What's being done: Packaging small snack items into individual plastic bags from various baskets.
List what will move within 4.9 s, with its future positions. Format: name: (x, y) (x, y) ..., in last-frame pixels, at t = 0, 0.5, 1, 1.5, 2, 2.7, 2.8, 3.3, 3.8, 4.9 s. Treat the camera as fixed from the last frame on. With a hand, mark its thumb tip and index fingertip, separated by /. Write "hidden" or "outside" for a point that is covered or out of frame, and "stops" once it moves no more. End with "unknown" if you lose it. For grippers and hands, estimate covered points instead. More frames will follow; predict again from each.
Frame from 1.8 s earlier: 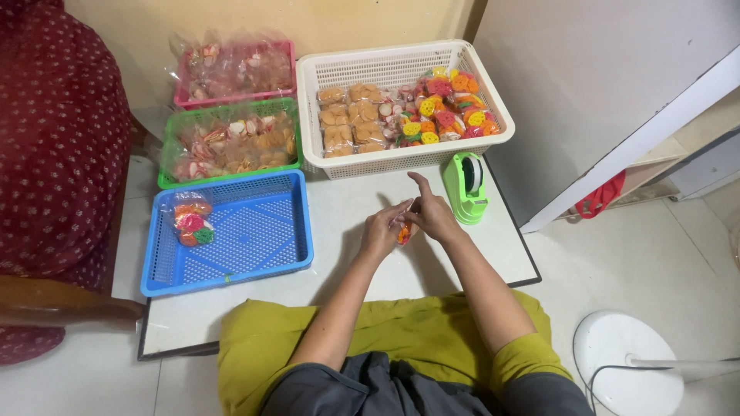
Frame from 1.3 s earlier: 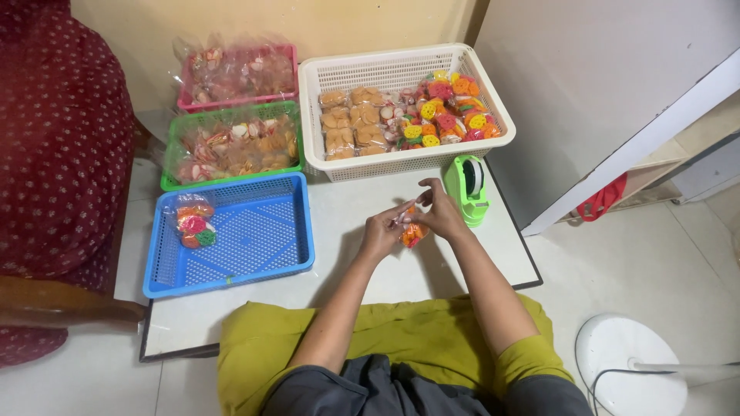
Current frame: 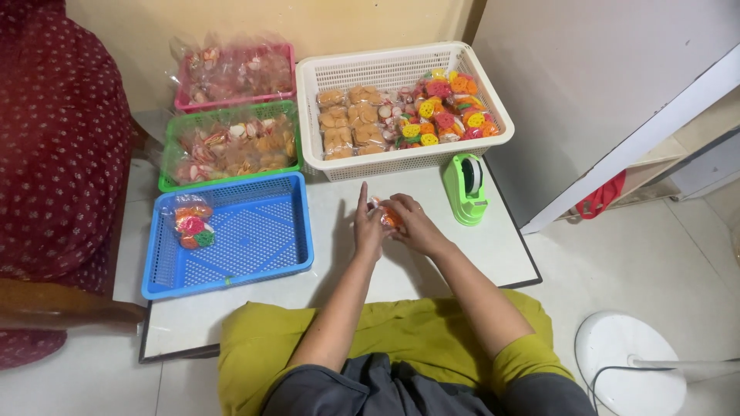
clear bag of orange and red wheel snacks: (387, 216) (389, 217) (386, 221) (387, 221) (406, 199) (425, 144) (433, 136) (457, 95) (449, 97) (443, 96)
clear bag of pink, green and yellow wheel snacks: (194, 231) (194, 231) (194, 231) (194, 231) (194, 231) (194, 231) (194, 231) (194, 231) (194, 231) (207, 215)
left hand: (378, 208)/(362, 184) (384, 200)/(380, 192) (390, 207)/(388, 206) (388, 208)/(386, 208) (414, 218)/(392, 194) (417, 166)/(407, 159) (426, 163)/(418, 151) (453, 122)/(448, 104) (438, 122)/(434, 109) (198, 198)/(200, 190)
right hand: (389, 236)/(382, 203) (401, 210)/(391, 193) (394, 206)/(395, 209) (397, 203)/(397, 209) (422, 180)/(417, 184) (424, 163)/(435, 148) (435, 153)/(445, 142) (461, 113)/(468, 100) (464, 116)/(465, 97) (334, 177)/(331, 172)

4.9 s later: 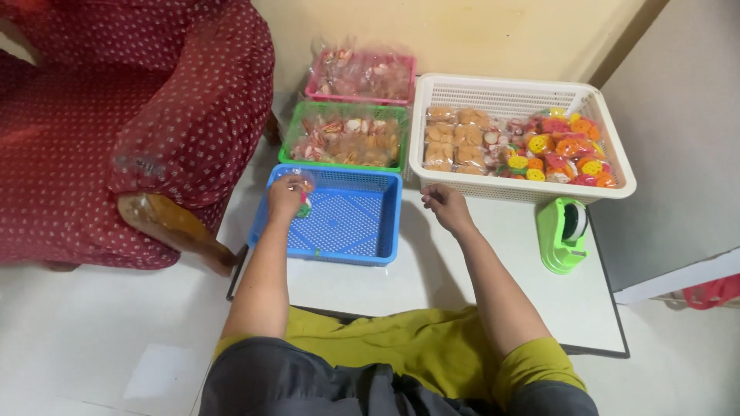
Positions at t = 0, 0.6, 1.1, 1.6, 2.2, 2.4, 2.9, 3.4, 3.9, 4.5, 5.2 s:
clear bag of pink, green and yellow wheel snacks: (301, 203) (296, 201) (299, 206) (345, 199) (438, 221) (447, 228) (447, 226) (449, 233) (450, 227) (447, 239) (450, 241)
left hand: (299, 187)/(301, 180) (280, 196)/(268, 178) (289, 192)/(288, 190) (333, 179)/(333, 178) (429, 202)/(433, 196) (439, 204)/(441, 202) (437, 208)/(441, 207) (441, 226)/(444, 217) (436, 220)/(438, 220) (430, 239)/(432, 243) (432, 243)/(434, 248)
right hand: (425, 199)/(423, 193) (321, 214)/(314, 202) (313, 210)/(307, 200) (356, 190)/(357, 186) (460, 204)/(460, 205) (469, 207)/(467, 210) (465, 217)/(466, 212) (467, 228)/(468, 223) (467, 222)/(468, 223) (468, 240)/(466, 240) (469, 243)/(466, 244)

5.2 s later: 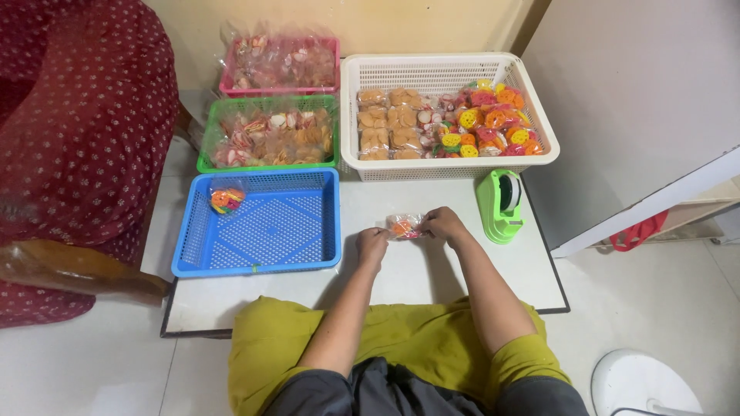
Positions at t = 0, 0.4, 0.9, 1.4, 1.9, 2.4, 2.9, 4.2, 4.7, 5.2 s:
clear bag of pink, green and yellow wheel snacks: (405, 228) (408, 225) (414, 228) (414, 228) (412, 230) (412, 230) (413, 230) (417, 229) stops
left hand: (388, 233)/(389, 237) (392, 224)/(392, 225) (398, 220)/(398, 218) (398, 225)/(398, 224) (400, 224)/(400, 224) (403, 224)/(401, 222) (410, 229)/(406, 221) (410, 226)/(408, 226) (420, 224)/(415, 213) (418, 218)/(418, 216)
right hand: (423, 228)/(421, 229) (427, 224)/(425, 225) (432, 221)/(431, 224) (434, 215)/(434, 215) (419, 216)/(419, 199) (425, 214)/(419, 213) (426, 223)/(422, 212) (427, 225)/(423, 197) stops

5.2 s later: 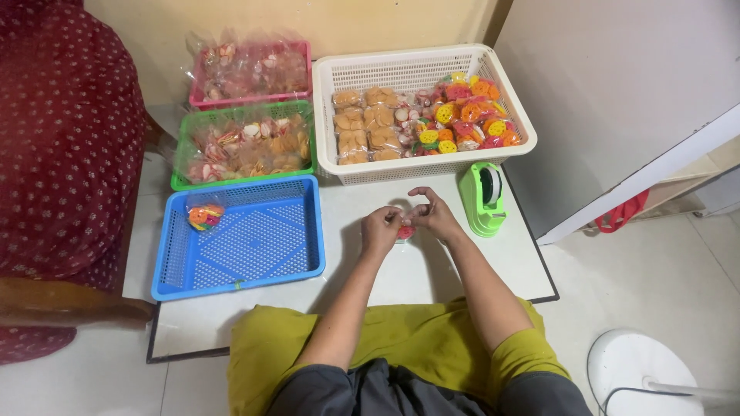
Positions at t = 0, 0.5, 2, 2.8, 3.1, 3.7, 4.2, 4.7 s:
right hand: (407, 225)/(409, 194) (414, 214)/(417, 196) (403, 226)/(402, 219) (404, 224)/(404, 224) (406, 212)/(405, 204) (405, 217)/(403, 212) (403, 221)/(404, 218) (402, 222)/(404, 220)

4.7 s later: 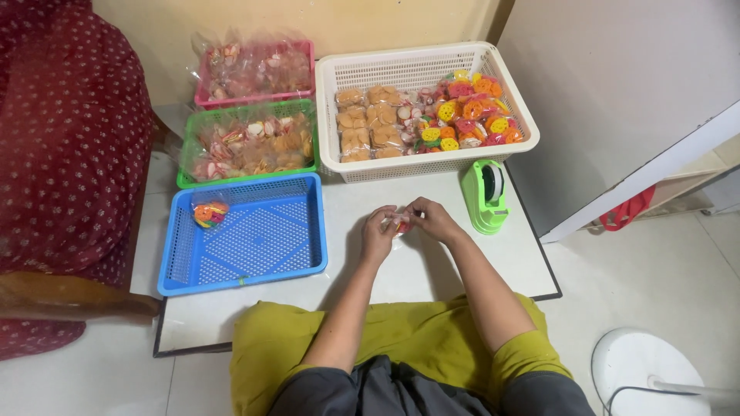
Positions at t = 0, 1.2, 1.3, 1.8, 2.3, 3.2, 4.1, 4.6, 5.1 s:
clear bag of pink, green and yellow wheel snacks: (401, 223) (399, 220) (402, 221) (413, 222) stops
left hand: (398, 221)/(398, 219) (399, 224)/(395, 219) (402, 226)/(397, 220) (415, 219)/(406, 219) (412, 231)/(419, 215) stops
right hand: (404, 219)/(406, 218) (409, 228)/(411, 227) (410, 229)/(414, 214) (411, 224)/(408, 204) (412, 222)/(412, 205) (501, 202)/(498, 206) (505, 217)/(509, 221) (504, 219)/(505, 224) (452, 226)/(452, 222)

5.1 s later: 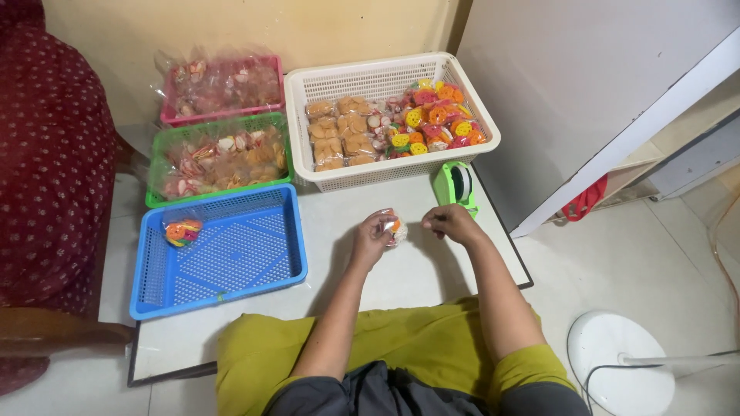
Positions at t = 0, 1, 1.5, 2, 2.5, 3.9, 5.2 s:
clear bag of pink, green and yellow wheel snacks: (392, 229) (391, 227) (389, 226) (389, 215) (361, 221) (370, 234) (387, 124)
left hand: (390, 235)/(397, 220) (391, 236)/(402, 220) (389, 232)/(399, 220) (382, 218)/(391, 207) (354, 212)/(345, 198) (359, 216)/(364, 223) (381, 141)/(375, 130)
right hand: (425, 227)/(424, 224) (395, 232)/(394, 195) (393, 230)/(397, 195) (386, 217)/(390, 194) (360, 235)/(358, 207) (368, 217)/(370, 222) (401, 139)/(398, 124)

